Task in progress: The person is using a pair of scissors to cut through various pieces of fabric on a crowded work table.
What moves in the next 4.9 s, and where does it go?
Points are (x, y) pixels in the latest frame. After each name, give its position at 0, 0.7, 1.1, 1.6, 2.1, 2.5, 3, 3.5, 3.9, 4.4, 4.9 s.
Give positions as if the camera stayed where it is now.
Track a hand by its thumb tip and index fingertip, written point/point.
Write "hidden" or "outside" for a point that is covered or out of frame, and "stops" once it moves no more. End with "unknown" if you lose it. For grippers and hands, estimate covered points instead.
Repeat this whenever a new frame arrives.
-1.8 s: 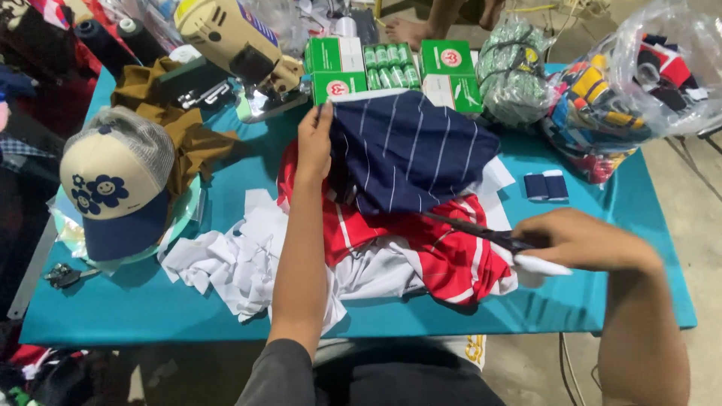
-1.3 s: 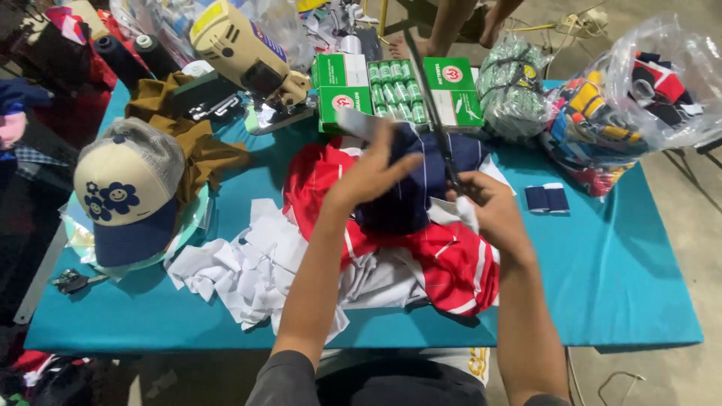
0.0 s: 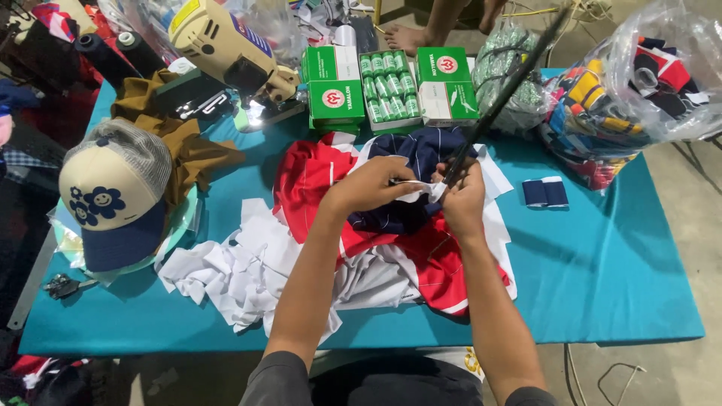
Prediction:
navy pinstriped fabric: (412, 169) (401, 184) (401, 181) (398, 180) (394, 173) (397, 174) (409, 170) (410, 165) (404, 155) stops
large black scissors with cloth-wrapped handle: (487, 120) (491, 112) (491, 114) (487, 112) (464, 118) (435, 193) (419, 250) (418, 226) (397, 182) (400, 185) (403, 177)
left hand: (425, 189)/(418, 194) (364, 171)/(340, 176) (368, 146)/(366, 159) (359, 137)/(357, 147) (364, 113)/(345, 136) (358, 110)/(362, 121) (381, 137)/(378, 124) (391, 146)/(386, 122) (378, 143)/(365, 114) (382, 146)/(370, 114) (389, 157)/(379, 115)
right hand: (432, 175)/(449, 163) (455, 168)/(452, 162) (494, 169)/(464, 155) (477, 172)/(461, 156) (455, 185)/(428, 173) (481, 253)/(443, 240) (472, 313)/(426, 303) (452, 297)/(415, 288) (418, 247)/(403, 231) (420, 242)/(404, 234) (418, 244)/(411, 230)

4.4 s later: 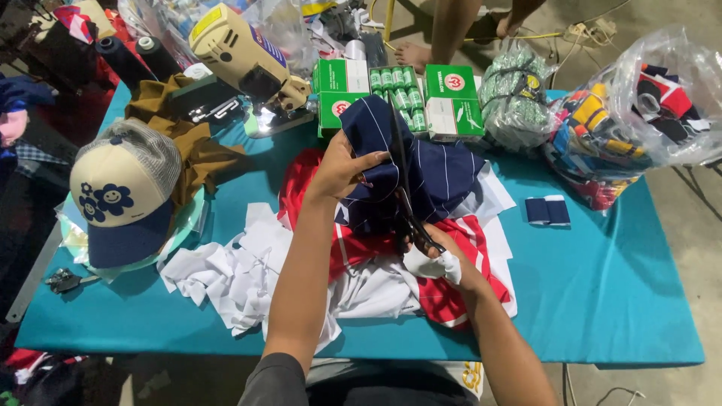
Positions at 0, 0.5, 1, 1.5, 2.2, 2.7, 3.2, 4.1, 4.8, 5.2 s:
left hand: (387, 156)/(376, 125) (394, 166)/(385, 125) (390, 169)/(382, 129) (384, 170)/(378, 129) (361, 125)/(372, 138) (378, 123)/(392, 140) (390, 128)/(401, 138) (373, 132)/(391, 136) (377, 128)/(393, 144) (376, 124)/(386, 142)
right hand: (422, 251)/(406, 243) (420, 253)/(413, 239) (414, 248)/(412, 235) (410, 244)/(414, 237) (412, 247)/(411, 239) (410, 254)/(405, 239) (412, 248)/(411, 238) (414, 240)/(409, 230) (412, 241)/(415, 234) (416, 246)/(416, 242)

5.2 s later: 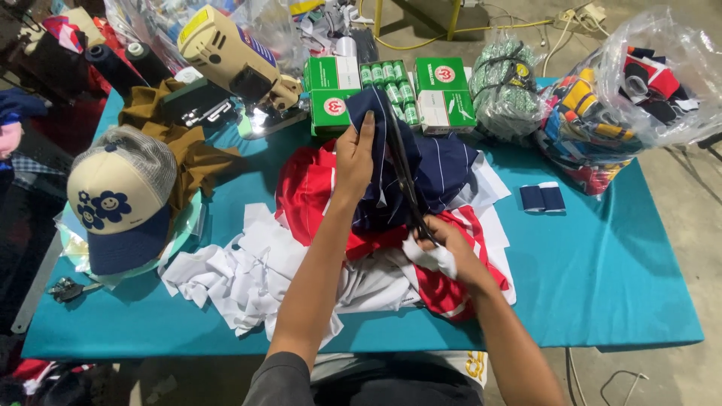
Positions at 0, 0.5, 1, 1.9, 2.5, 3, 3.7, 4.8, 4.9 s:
navy pinstriped fabric: (412, 164) (392, 167) (394, 167) (436, 169) (437, 186) (409, 188) (422, 160) (412, 173) (410, 174)
large black scissors with cloth-wrapped handle: (407, 184) (417, 255) (419, 237) (419, 237) (419, 237) (419, 237) (419, 237) (422, 246) (410, 246)
left hand: (367, 122)/(378, 140) (316, 110)/(324, 114) (361, 130)/(351, 134) (398, 159)/(396, 151) (407, 207)/(413, 149) (391, 151)/(399, 149) (349, 133)/(359, 148) (338, 135)/(346, 143) (348, 126)/(361, 137)
right hand: (411, 242)/(411, 238) (462, 293)/(457, 267) (430, 226)/(434, 191) (505, 136)/(521, 136) (476, 159)/(483, 152) (429, 221)/(421, 204) (527, 113)/(534, 116) (445, 278)/(437, 226) (442, 279)/(433, 246)

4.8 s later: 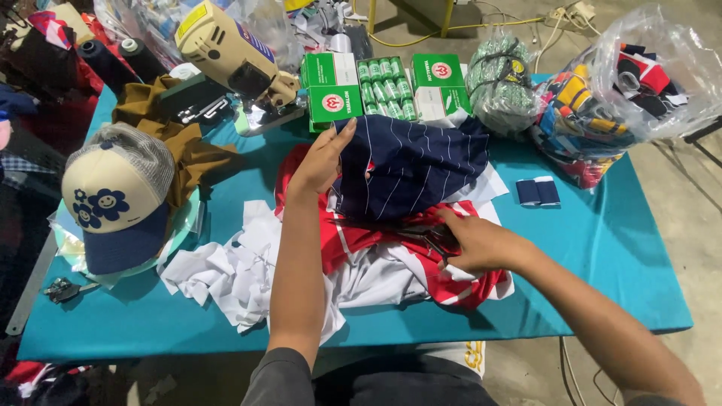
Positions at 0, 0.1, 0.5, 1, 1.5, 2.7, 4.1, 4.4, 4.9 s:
navy pinstriped fabric: (412, 167) (410, 168) (400, 163) (401, 157) (405, 152) (420, 152) stops
large black scissors with cloth-wrapped handle: (426, 237) (415, 236) (442, 253) (437, 207) (408, 223) (404, 173) (397, 188) stops
left hand: (338, 129)/(346, 138) (349, 120)/(361, 132) (338, 121)/(349, 124) (339, 118)/(338, 114) (352, 112)/(335, 139) (374, 130)/(382, 118) (361, 110)/(368, 139) (354, 113)/(366, 138) (349, 116)/(369, 117)
right hand: (446, 269)/(437, 219) (444, 270)/(434, 238) (496, 285)/(465, 261) (471, 261)/(443, 229) (446, 281)/(414, 259) (414, 233)/(400, 214) (406, 253)/(396, 205) stops

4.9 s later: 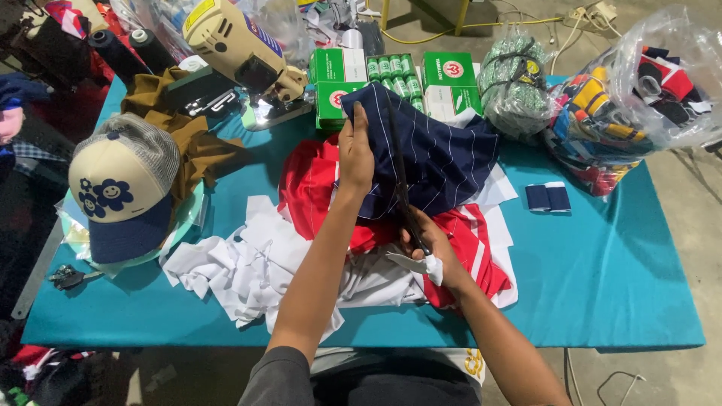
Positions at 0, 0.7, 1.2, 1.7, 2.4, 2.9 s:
left hand: (355, 114)/(375, 115) (349, 120)/(372, 136) (346, 110)/(372, 123) (350, 124)/(371, 129) (351, 123)/(370, 121) (356, 115)/(380, 110)
right hand: (412, 255)/(402, 208) (407, 253)/(402, 209) (402, 253)/(400, 209) (397, 250)/(398, 212) (394, 248)/(397, 213) (399, 253)/(403, 212)

